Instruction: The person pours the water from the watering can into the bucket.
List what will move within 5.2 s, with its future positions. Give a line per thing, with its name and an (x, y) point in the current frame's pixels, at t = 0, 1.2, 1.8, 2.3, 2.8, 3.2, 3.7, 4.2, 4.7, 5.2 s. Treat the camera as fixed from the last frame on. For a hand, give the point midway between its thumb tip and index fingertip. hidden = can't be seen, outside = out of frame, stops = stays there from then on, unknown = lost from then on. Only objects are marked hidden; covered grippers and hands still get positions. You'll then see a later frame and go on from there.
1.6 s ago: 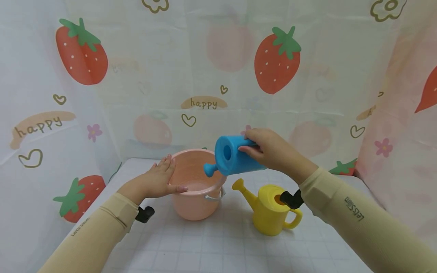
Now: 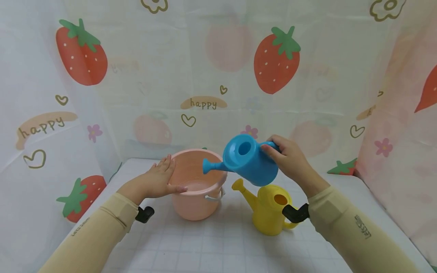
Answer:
blue watering can: (250, 160) (253, 172) (260, 175) (273, 171) (297, 170) (310, 174) (329, 184) (338, 202) (334, 214) hidden
right hand: (256, 147) (269, 161) (278, 164) (290, 162) (312, 161) (325, 167) (344, 181) (351, 201) (346, 210) unknown

